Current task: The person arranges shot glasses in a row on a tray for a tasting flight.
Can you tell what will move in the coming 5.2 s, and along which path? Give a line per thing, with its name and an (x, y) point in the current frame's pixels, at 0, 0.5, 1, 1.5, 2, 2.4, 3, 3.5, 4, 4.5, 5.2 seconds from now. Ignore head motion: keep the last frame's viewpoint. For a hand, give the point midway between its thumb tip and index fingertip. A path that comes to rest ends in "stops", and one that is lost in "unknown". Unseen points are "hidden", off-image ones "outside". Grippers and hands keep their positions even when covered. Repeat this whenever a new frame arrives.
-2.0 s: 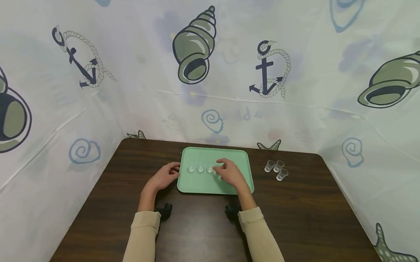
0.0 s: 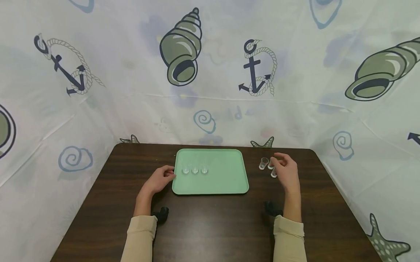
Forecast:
clear shot glass: (275, 172) (275, 172) (276, 170) (276, 170) (277, 169) (276, 170) (277, 172) (276, 170) (277, 166) (272, 162) (261, 158)
right hand: (267, 156) (274, 162) (273, 167) (270, 169) (269, 170) (269, 171) (269, 174) (268, 172) (270, 168) (265, 164) (253, 159)

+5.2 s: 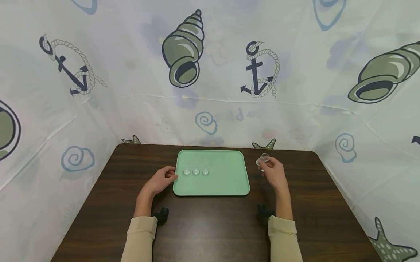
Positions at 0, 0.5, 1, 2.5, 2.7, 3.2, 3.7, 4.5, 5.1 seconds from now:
clear shot glass: (262, 159) (256, 158) (246, 159) (219, 167) (218, 167) (216, 169) stops
right hand: (255, 160) (248, 158) (237, 159) (212, 167) (211, 167) (209, 170) (208, 170) (214, 169) (230, 164)

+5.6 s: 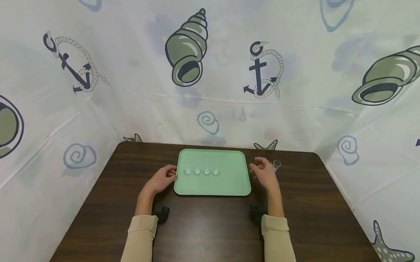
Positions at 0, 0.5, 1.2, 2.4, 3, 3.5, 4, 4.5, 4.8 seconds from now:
clear shot glass: (266, 166) (266, 166) (265, 169) (264, 169) (263, 168) (260, 167) (250, 165) (241, 167) (235, 168)
right hand: (247, 161) (260, 160) (258, 166) (257, 169) (255, 170) (251, 167) (242, 167) (233, 166) (227, 166)

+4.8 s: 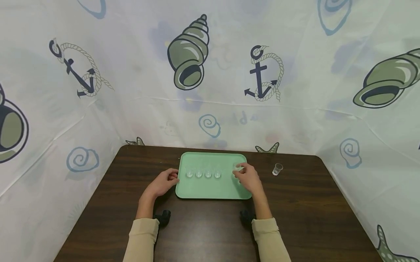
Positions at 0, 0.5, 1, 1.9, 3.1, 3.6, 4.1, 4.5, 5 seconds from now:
clear shot glass: (237, 170) (230, 172) (228, 173) stops
right hand: (229, 169) (222, 170) (220, 171) (221, 170) (269, 162) (277, 168) (272, 169) stops

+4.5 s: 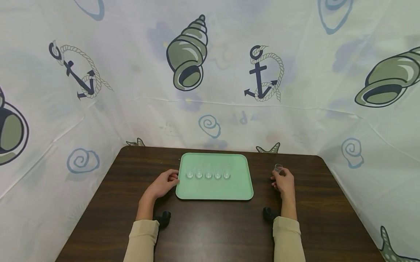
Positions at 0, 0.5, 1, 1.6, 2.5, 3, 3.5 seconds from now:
clear shot glass: (278, 170) (277, 170) (277, 169) (266, 167) (245, 171) (238, 173) (237, 173)
right hand: (270, 170) (270, 169) (269, 168) (258, 167) (237, 167) (230, 171) (229, 172)

